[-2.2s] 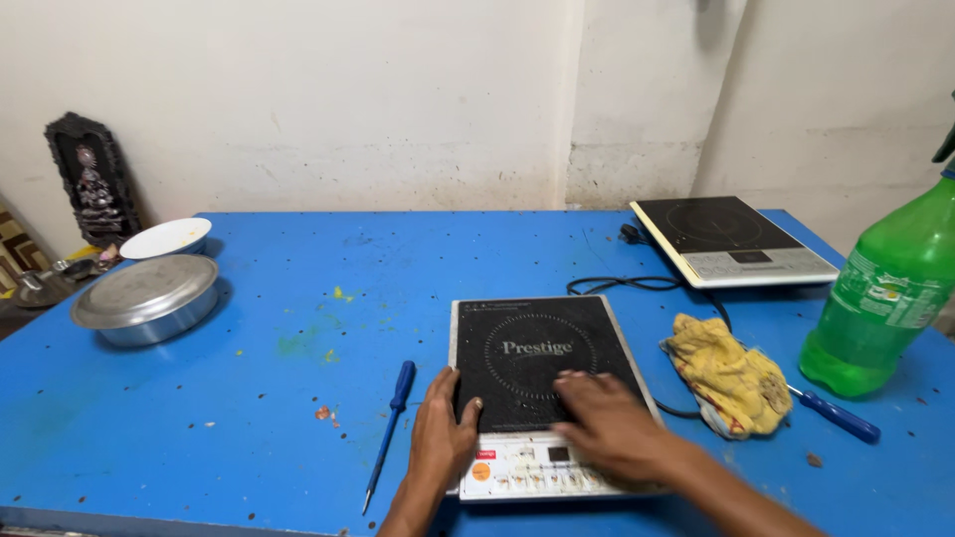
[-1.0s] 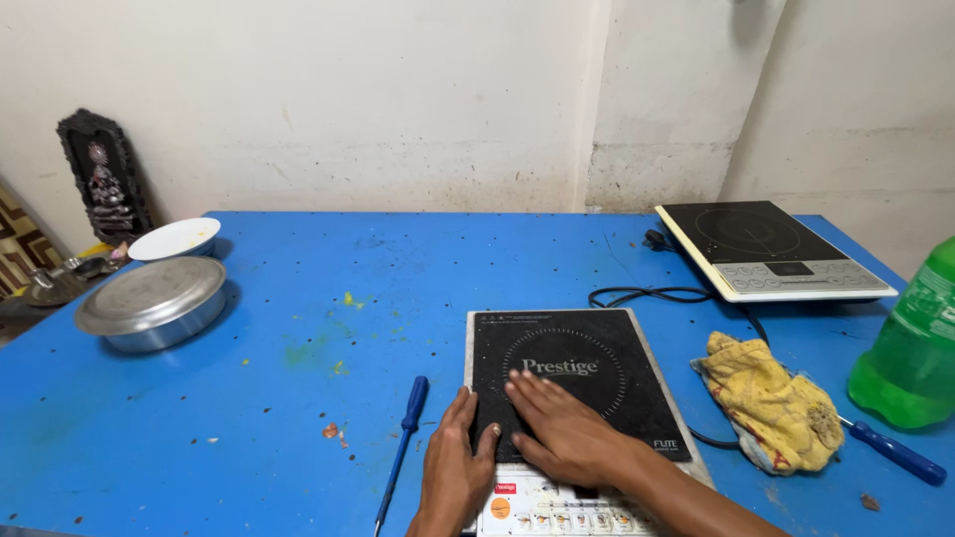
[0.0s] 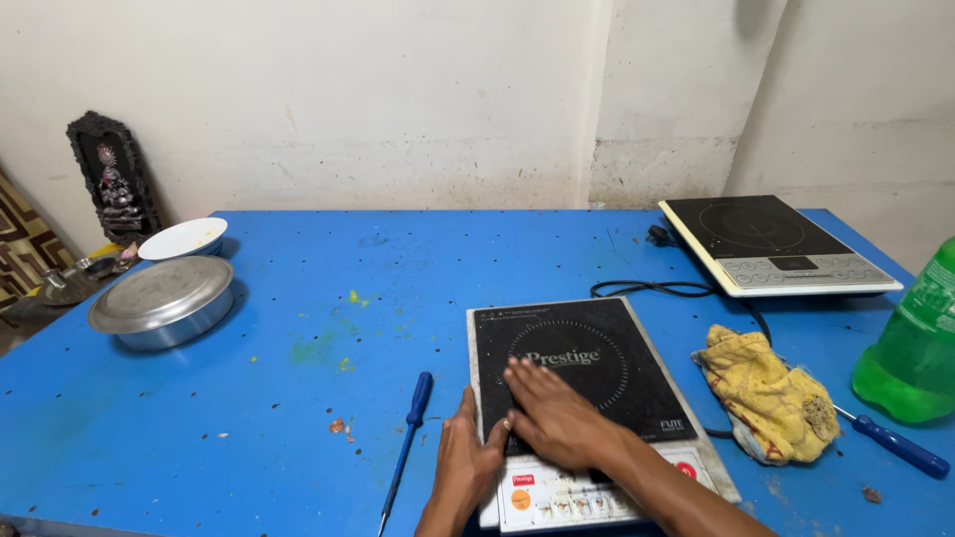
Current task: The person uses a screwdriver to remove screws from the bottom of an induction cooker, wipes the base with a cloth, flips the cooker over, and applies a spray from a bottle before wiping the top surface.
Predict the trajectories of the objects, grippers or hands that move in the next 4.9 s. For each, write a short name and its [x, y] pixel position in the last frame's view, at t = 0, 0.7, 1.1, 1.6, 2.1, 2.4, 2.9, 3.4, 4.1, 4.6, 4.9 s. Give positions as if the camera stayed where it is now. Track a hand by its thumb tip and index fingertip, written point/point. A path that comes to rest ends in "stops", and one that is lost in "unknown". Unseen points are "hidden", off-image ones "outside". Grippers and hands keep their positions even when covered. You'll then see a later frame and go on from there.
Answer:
black and white Prestige induction cooker: [577, 403] [581, 423] [582, 422] [578, 424] [575, 424] [579, 422] [583, 423] [580, 422] [585, 421] [580, 416] [579, 415]
left hand: [508, 422]/[468, 388] [501, 448]/[472, 405] [505, 445]/[470, 402] [504, 446]/[467, 404] [502, 443]/[470, 405] [502, 443]/[470, 396] [502, 447]/[472, 406] [499, 445]/[471, 401] [503, 436]/[479, 398] stops
right hand: [512, 411]/[511, 366] [502, 388]/[497, 346] [494, 367]/[491, 329] [481, 354]/[476, 321] [490, 348]/[479, 320] [482, 379]/[476, 341] [554, 346]/[564, 314] [569, 338]/[584, 312] [651, 448]/[675, 404] [619, 414]/[644, 370] [631, 488]/[658, 426]

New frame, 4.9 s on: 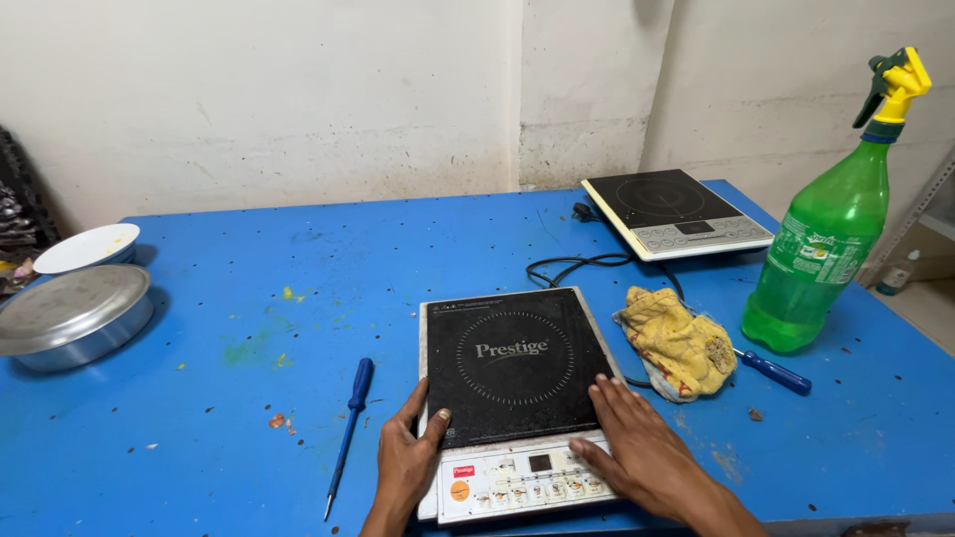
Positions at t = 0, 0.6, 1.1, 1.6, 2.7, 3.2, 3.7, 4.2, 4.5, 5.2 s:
yellow cleaning cloth: [676, 343] [676, 343] [676, 343] [676, 343] [676, 343] [676, 343] [676, 343] [665, 345] [671, 302] [534, 358]
left hand: [446, 413]/[425, 383] [447, 411]/[426, 378] [446, 408]/[424, 376] [453, 410]/[432, 378] [451, 408]/[427, 377] [443, 401]/[419, 371] [444, 401]/[423, 373] [445, 402]/[420, 372] [544, 350]/[503, 304] [526, 294]/[545, 316]
right hand: [570, 450]/[592, 391] [565, 482]/[594, 413] outside/[485, 461] outside/[463, 473] [571, 501]/[604, 440] [565, 490]/[585, 432] [469, 519]/[485, 457] [686, 339]/[698, 303] [697, 287]/[683, 291] [643, 332]/[531, 328]

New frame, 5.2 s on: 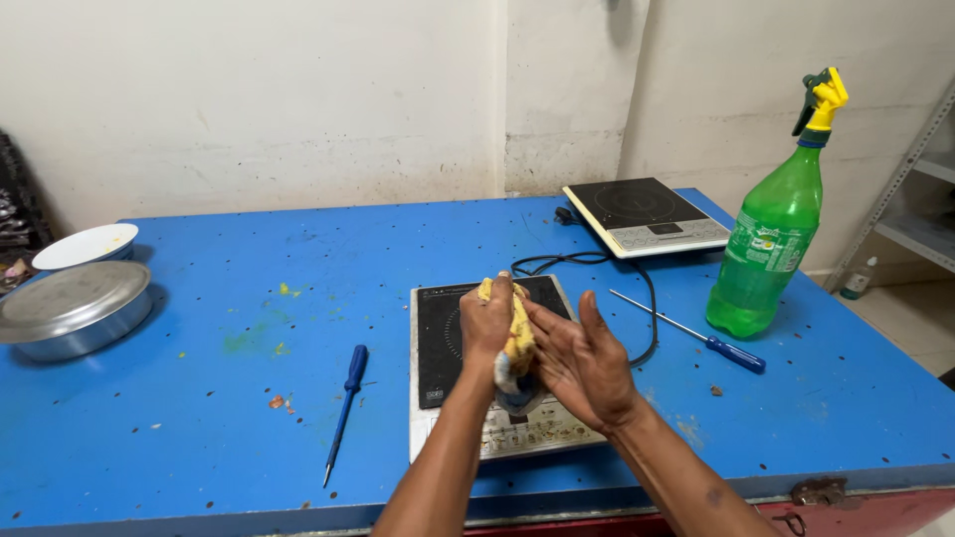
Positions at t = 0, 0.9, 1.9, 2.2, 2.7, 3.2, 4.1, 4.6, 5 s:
yellow cleaning cloth: [512, 334] [438, 361] [431, 373] [429, 338] [418, 333] [411, 305] [414, 301] [507, 286] [468, 284]
left hand: [503, 278]/[521, 298] [417, 394]/[409, 402] [433, 416]/[416, 407] [432, 421]/[416, 414] [430, 418]/[413, 416] [430, 414]/[412, 418] [447, 407]/[426, 417] [444, 405]/[419, 419] [448, 406]/[427, 420]
right hand: [593, 292]/[506, 301] [457, 369]/[428, 333] [460, 399]/[422, 371] [455, 353]/[426, 328] [446, 349]/[416, 324] [435, 323]/[412, 302] [439, 318]/[415, 299] [526, 300]/[512, 272] [487, 300]/[476, 283]

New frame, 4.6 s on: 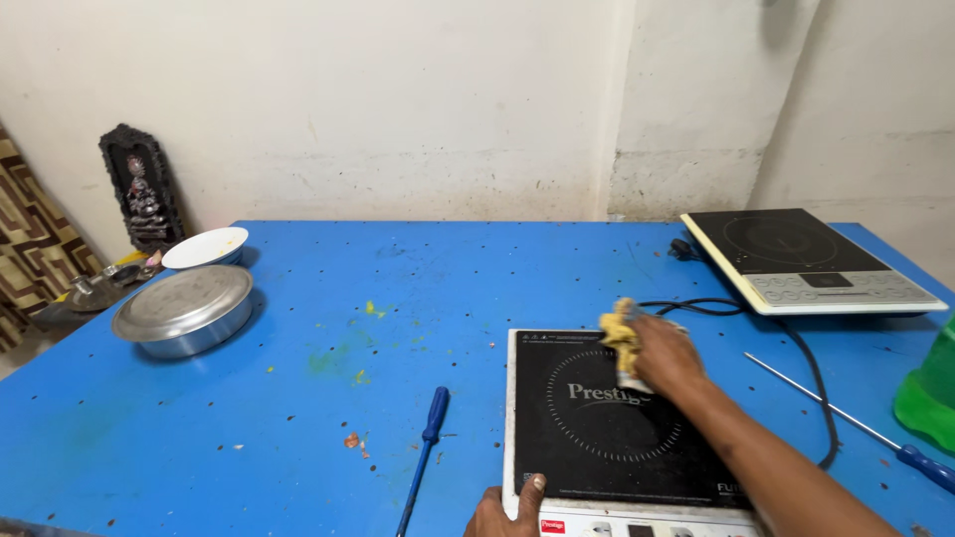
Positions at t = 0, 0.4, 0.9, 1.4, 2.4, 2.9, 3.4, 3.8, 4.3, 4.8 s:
black and white Prestige induction cooker: [618, 440] [622, 436] [613, 430] [616, 443] [616, 424] [619, 426] [614, 423] [626, 424] [611, 419] [616, 416]
yellow cleaning cloth: [625, 339] [575, 329] [631, 325] [647, 335] [576, 333] [558, 415] [531, 376] [590, 446] [572, 348] [638, 398]
left hand: [538, 476]/[505, 480] [541, 474]/[512, 481] [533, 467]/[503, 481] [570, 496]/[491, 428] [571, 474]/[505, 406] [574, 475]/[508, 403] [566, 475]/[503, 408] [570, 480]/[506, 403] [568, 467]/[497, 404] [567, 466]/[501, 401]
right hand: [643, 353]/[626, 316] [592, 346]/[579, 323] [643, 339]/[629, 305] [663, 356]/[647, 318] [589, 353]/[569, 322] [584, 428]/[541, 393] [556, 396]/[521, 360] [624, 461]/[572, 419] [584, 377]/[570, 337] [664, 425]/[637, 384]

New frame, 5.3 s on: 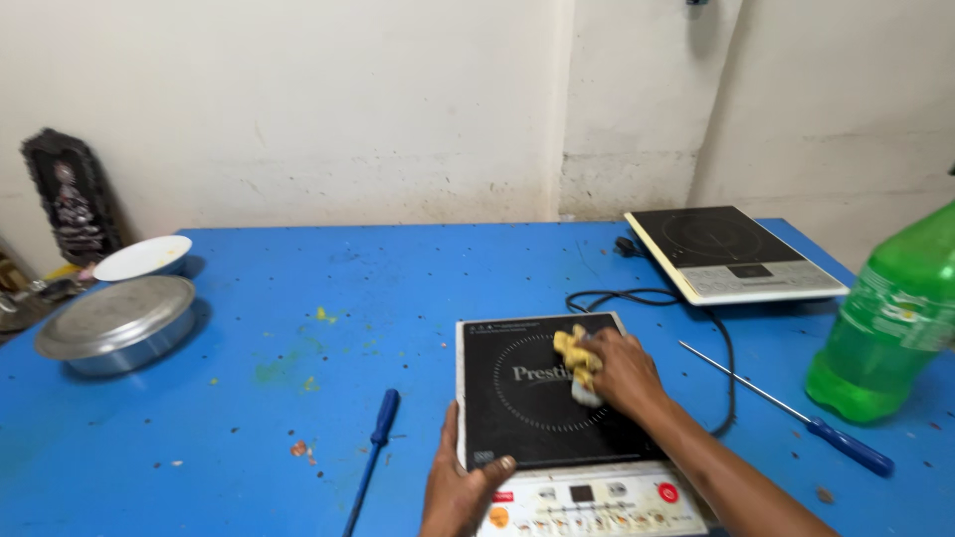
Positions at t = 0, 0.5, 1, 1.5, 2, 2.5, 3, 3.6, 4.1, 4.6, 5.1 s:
yellow cleaning cloth: [579, 359] [603, 363] [591, 380] [607, 343] [631, 392] [604, 322] [642, 413] [494, 464] [652, 463] [480, 500] [643, 479]
left hand: [511, 464]/[451, 401] [510, 459]/[459, 403] [507, 461]/[454, 405] [501, 463]/[460, 403] [507, 462]/[455, 408] [502, 462]/[456, 401] [507, 458]/[450, 412] [476, 439]/[484, 436] [485, 435]/[491, 448] [481, 443]/[498, 454] [491, 430]/[495, 441]
right hand: [587, 382]/[577, 345] [617, 378]/[600, 341] [604, 400]/[593, 365] [618, 361]/[615, 323] [648, 399]/[642, 365] [620, 327]/[613, 306] [662, 426]/[641, 383] [514, 484]/[491, 446] [669, 489]/[647, 445] [490, 528]/[469, 482] [675, 515]/[637, 465]

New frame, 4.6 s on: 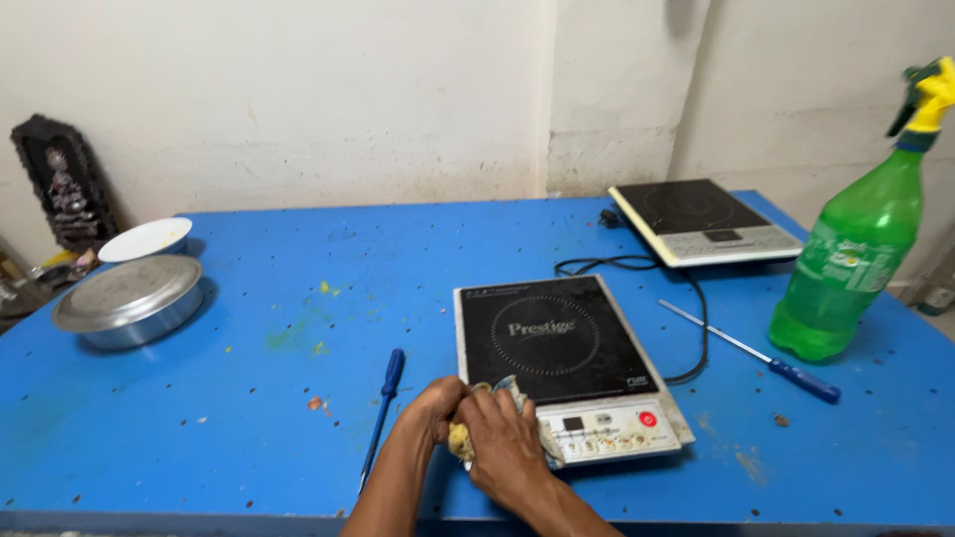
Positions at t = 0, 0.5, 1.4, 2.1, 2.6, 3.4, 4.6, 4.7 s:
black and white Prestige induction cooker: [555, 364] [552, 352] [547, 354] [546, 353] [553, 356] [549, 356] [538, 365] [535, 357]
yellow cleaning cloth: [475, 427] [615, 403] [631, 410] [573, 427] [505, 430] [547, 412] [460, 443] [497, 435]
left hand: [472, 388]/[488, 398] [482, 373]/[486, 384] [479, 373]/[480, 385] [475, 373]/[477, 385] [480, 379]/[488, 391] [475, 380]/[477, 394] [463, 378]/[466, 399] [461, 380]/[466, 397]
right hand: [483, 449]/[464, 411] [642, 430]/[611, 392] [655, 433]/[631, 394] [596, 461]/[571, 413] [526, 458]/[507, 421] [559, 446]/[549, 394] [480, 464]/[463, 428] [525, 465]/[504, 424]

